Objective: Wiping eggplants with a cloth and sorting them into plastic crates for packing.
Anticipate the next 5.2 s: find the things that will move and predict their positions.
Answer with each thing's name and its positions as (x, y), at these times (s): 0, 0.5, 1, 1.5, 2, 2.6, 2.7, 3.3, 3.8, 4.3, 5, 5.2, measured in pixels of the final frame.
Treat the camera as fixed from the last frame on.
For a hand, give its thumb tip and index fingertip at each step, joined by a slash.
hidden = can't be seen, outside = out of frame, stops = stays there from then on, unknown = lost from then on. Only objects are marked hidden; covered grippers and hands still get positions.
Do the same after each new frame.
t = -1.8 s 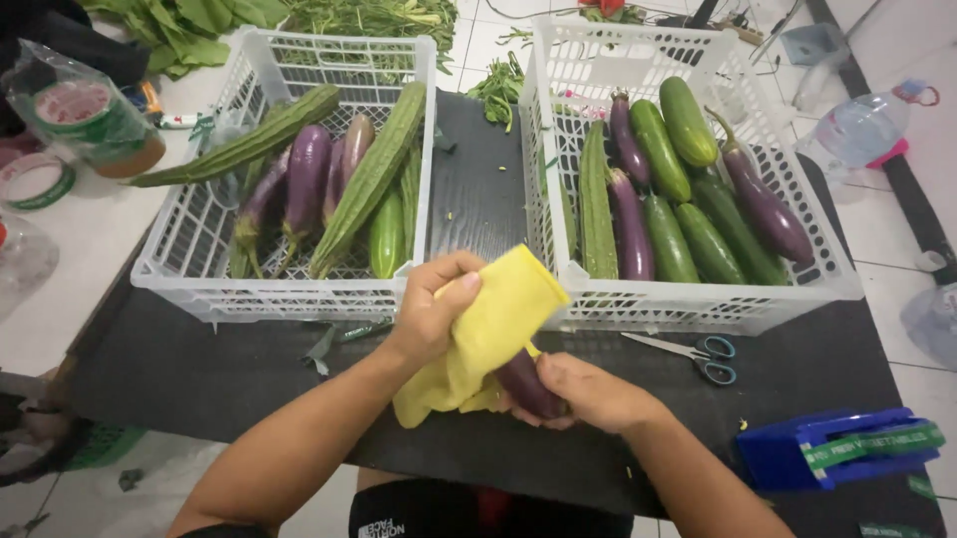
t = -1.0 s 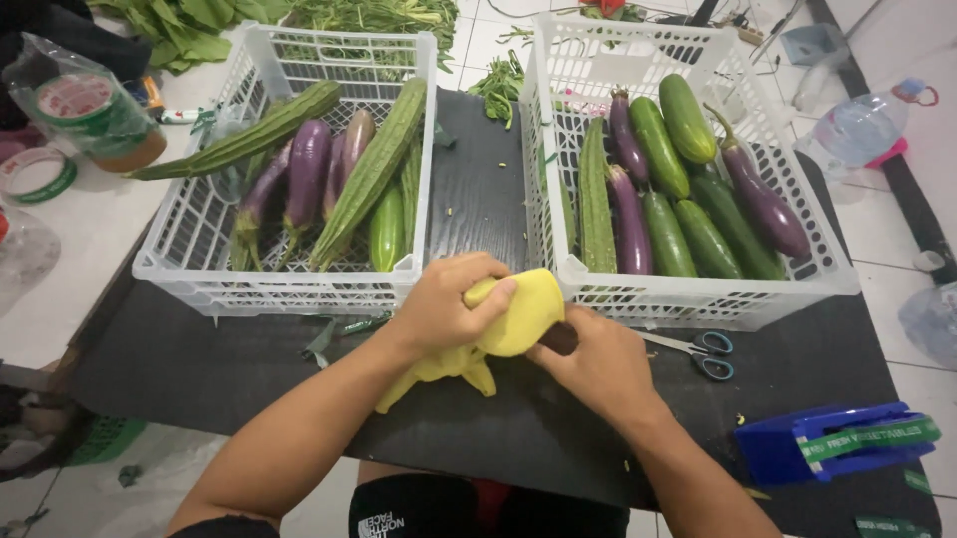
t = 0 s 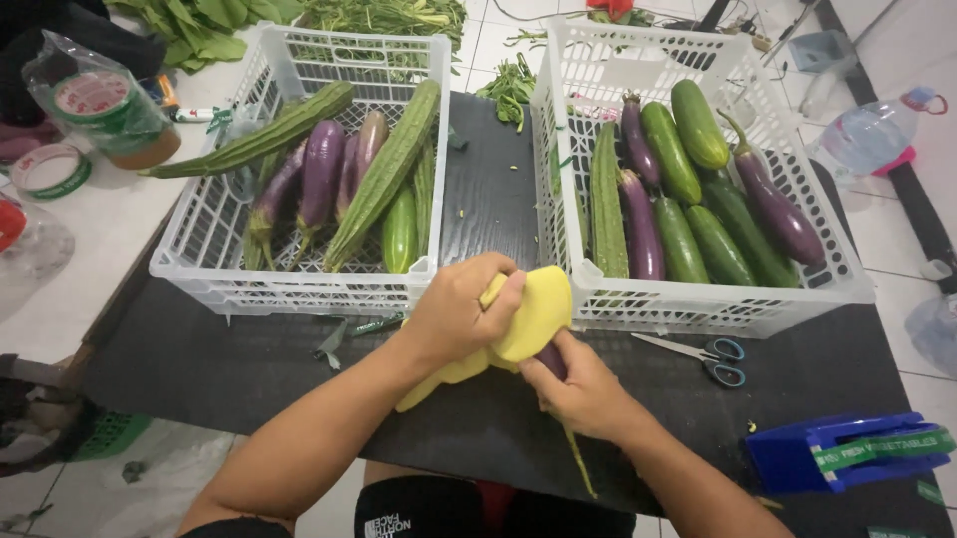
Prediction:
yellow cloth: (516, 326) (507, 323) (523, 345) (526, 349) (507, 360) (465, 371) (474, 362) (497, 353) (460, 374) (499, 376) (483, 381) (486, 374)
long-stemmed purple eggplant: (544, 350) (546, 347) (566, 375) (570, 381) (549, 380) (534, 363) (548, 360) (563, 358) (535, 376) (545, 361) (540, 372) (539, 360)
left hand: (519, 280)/(515, 280) (497, 259)/(530, 275) (542, 329)/(549, 297) (547, 323)/(547, 305) (539, 309)/(541, 304) (528, 289)/(542, 327) (526, 298)/(538, 320) (508, 293)/(553, 285) (523, 294)/(548, 307) (534, 331)/(533, 329) (532, 324)/(529, 330) (522, 306)/(507, 322)
right hand: (521, 362)/(529, 360) (528, 353)/(537, 313) (565, 343)/(539, 330) (566, 352)/(534, 339) (522, 384)/(528, 369) (529, 377)/(532, 356) (533, 376)/(542, 347) (558, 340)/(548, 300) (516, 388)/(521, 352) (537, 359)/(525, 361) (521, 399)/(535, 354) (530, 377)/(537, 335)

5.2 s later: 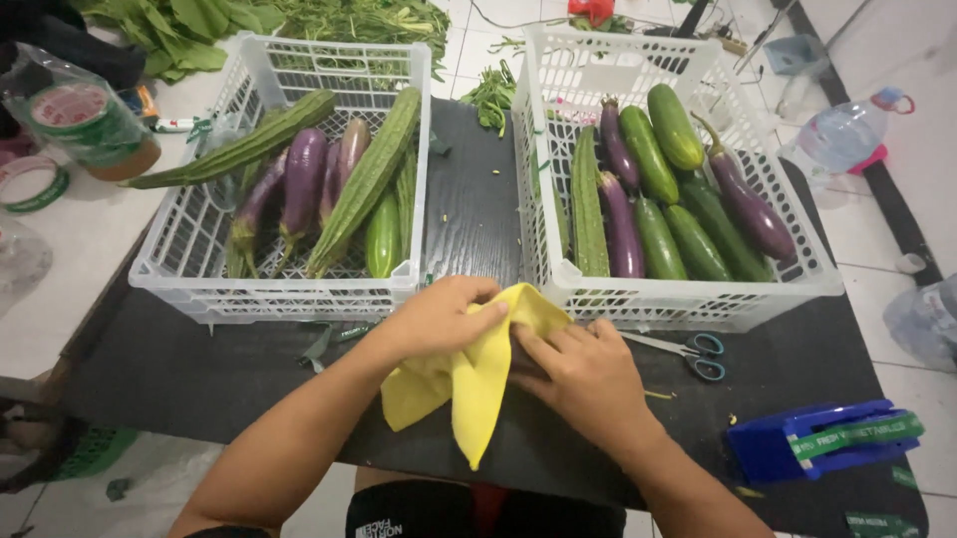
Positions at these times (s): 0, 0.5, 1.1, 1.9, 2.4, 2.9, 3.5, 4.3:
yellow cloth: (471, 374) (470, 383) (481, 371) (468, 375) (492, 353) (476, 370) (468, 375) (459, 372)
left hand: (505, 305)/(490, 321) (502, 313)/(497, 329) (491, 304)/(470, 320) (507, 288)/(510, 309) (494, 300)/(500, 319) (496, 281)/(497, 310) (489, 280)/(453, 318) (499, 287)/(484, 326)
right hand: (514, 376)/(521, 334) (517, 387)/(521, 339) (531, 336)/(490, 342) (502, 383)/(507, 337) (537, 332)/(509, 371) (505, 373)/(512, 341) (509, 378)/(495, 331) (511, 386)/(519, 327)

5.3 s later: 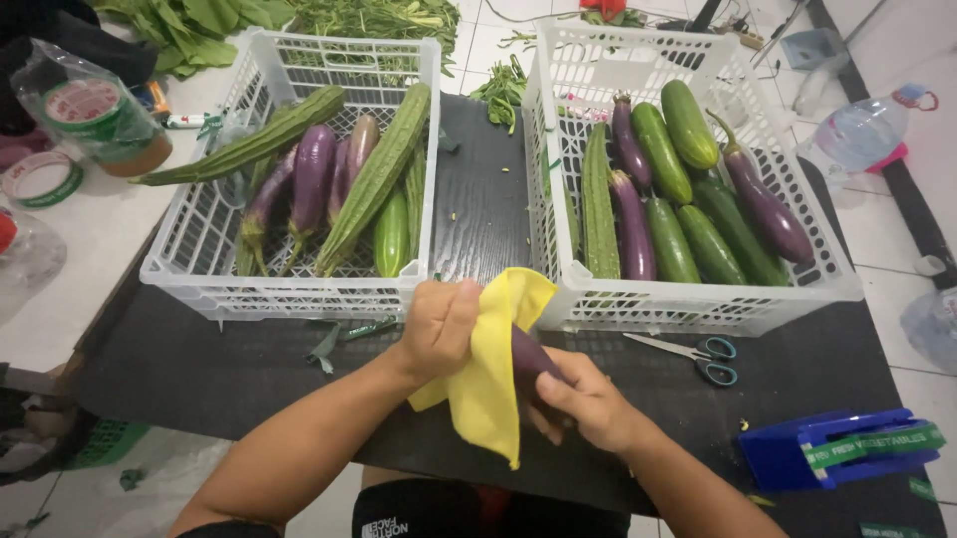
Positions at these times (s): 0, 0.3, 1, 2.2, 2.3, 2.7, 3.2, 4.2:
yellow cloth: (487, 366) (494, 361) (470, 369) (472, 363) (470, 362) (473, 359) (481, 366) (473, 383)
left hand: (473, 285)/(454, 326) (479, 300)/(471, 329) (480, 270)/(496, 313) (507, 287)/(490, 315) (510, 298)/(504, 317) (521, 323)/(492, 324) (535, 343)/(500, 332) (530, 336)/(515, 332)
right hand: (540, 378)/(512, 387) (539, 379)/(533, 386) (522, 396)/(515, 353) (511, 386)/(523, 337) (509, 383)/(520, 335) (511, 377)/(531, 349) (513, 378)/(532, 350) (509, 391)/(530, 361)

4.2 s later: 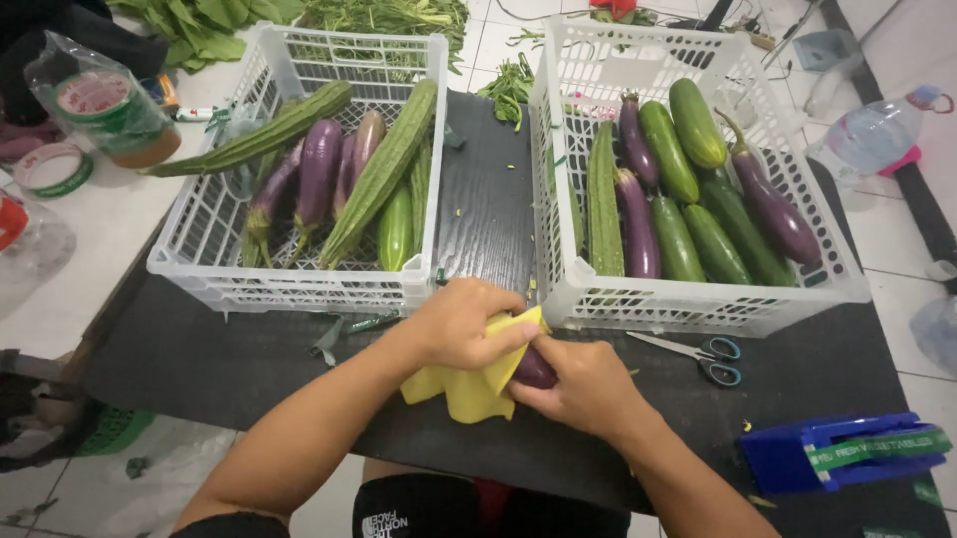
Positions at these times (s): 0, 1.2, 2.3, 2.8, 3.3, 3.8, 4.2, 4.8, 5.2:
yellow cloth: (476, 380) (520, 348) (516, 349) (483, 368) (471, 373) (494, 378) (509, 354) (478, 339) (501, 314)
long-stemmed purple eggplant: (529, 365) (555, 357) (560, 357) (565, 362) (569, 346) (607, 308) (593, 308) (526, 337) (561, 315)
left hand: (533, 332)/(518, 329) (521, 332)/(531, 322) (511, 336)/(534, 319) (535, 357)/(537, 314) (526, 365)/(521, 327) (548, 371)/(545, 317) (539, 318)/(533, 247) (507, 270)/(524, 219) (497, 278)/(532, 228)
right hand: (511, 388)/(532, 358) (529, 393)/(556, 397) (539, 402)/(556, 404) (592, 325)/(540, 352) (541, 364)/(555, 317) (582, 312)/(588, 315) (597, 308)/(584, 306) (588, 375)/(532, 319) (566, 348)/(558, 304)

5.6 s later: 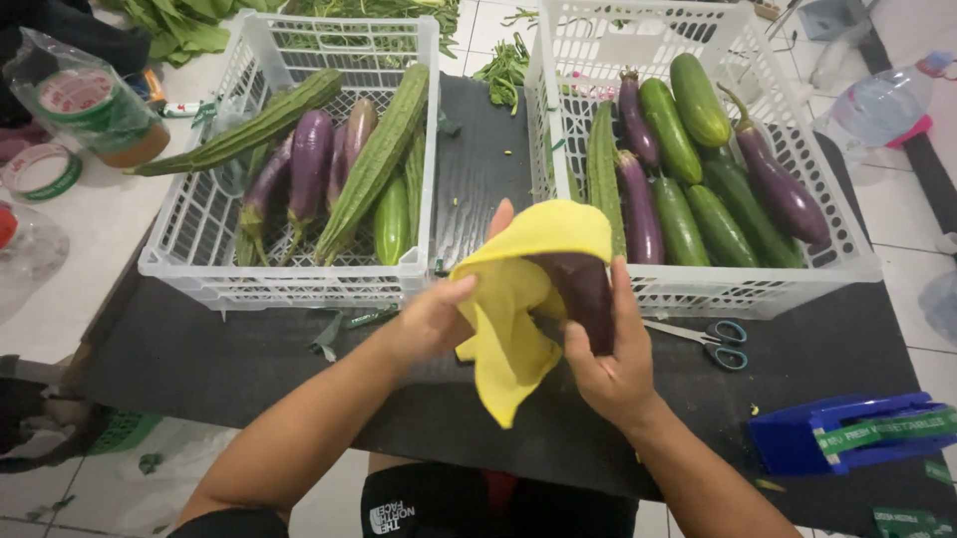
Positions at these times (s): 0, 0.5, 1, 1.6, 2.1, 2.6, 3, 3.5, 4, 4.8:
yellow cloth: (516, 291) (526, 291) (489, 321) (485, 328) (487, 326) (501, 341) (475, 331) (479, 333) (500, 334) (513, 348)
long-stemmed purple eggplant: (580, 296) (565, 298) (553, 312) (534, 313) (519, 304) (532, 297) (511, 297) (502, 294) (540, 285) (594, 311)
left hand: (473, 281)/(505, 212) (504, 320)/(547, 311) (441, 244)/(505, 290) (429, 235)/(529, 223) (482, 260)/(526, 227) (493, 278)/(516, 236) (469, 257)/(492, 215) (470, 251)/(527, 227) (534, 328)/(554, 279) (552, 357)/(560, 301)
right hand: (574, 327)/(619, 263) (548, 338)/(602, 289) (551, 351)/(610, 292) (535, 351)/(565, 299) (526, 348)/(553, 295) (538, 340)/(576, 283) (523, 355)/(555, 288) (510, 349)/(528, 295) (536, 334)/(543, 274) (571, 329)/(583, 277)

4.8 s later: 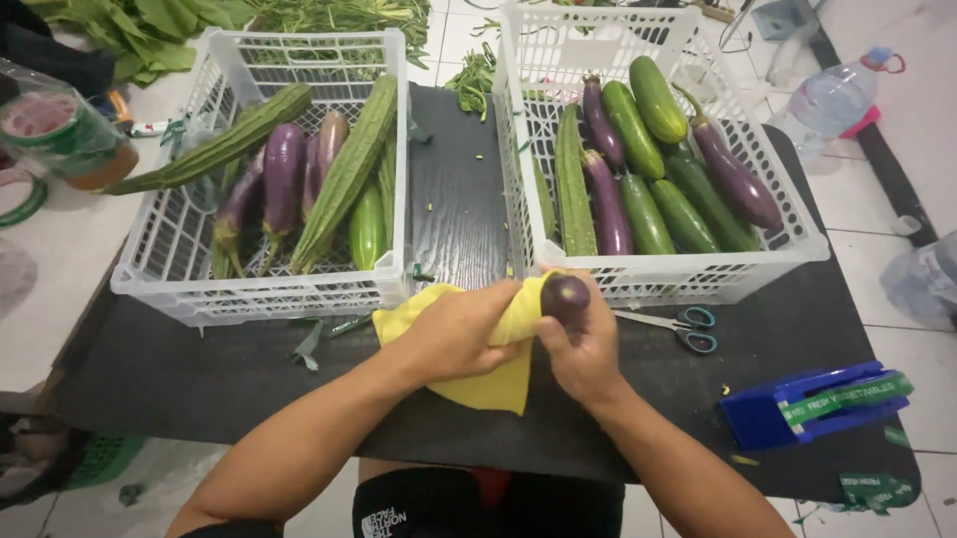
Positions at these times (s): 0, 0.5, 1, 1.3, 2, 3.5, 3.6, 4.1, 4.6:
yellow cloth: (486, 344) (490, 348) outside outside (430, 537) (433, 456) (400, 454) (403, 418) (393, 391)
long-stemmed purple eggplant: (559, 302) (579, 307) (625, 429) (638, 477) (596, 437) (530, 431) (530, 432) (471, 530) (548, 395)
left hand: (523, 350)/(528, 295) (524, 350)/(535, 291) (533, 482)/(534, 478) (510, 496)/(503, 503) (452, 485)/(430, 517) (404, 519)/(447, 473) (360, 491)/(414, 425) (372, 378)/(376, 365) (421, 317)/(412, 302)
right hand: (537, 320)/(548, 270) (561, 319)/(584, 263) (669, 469)/(663, 339) (679, 510)/(699, 393) (653, 439)/(649, 371) (442, 470)/(482, 368) (460, 451)/(479, 428) outside (500, 476)/(521, 353)

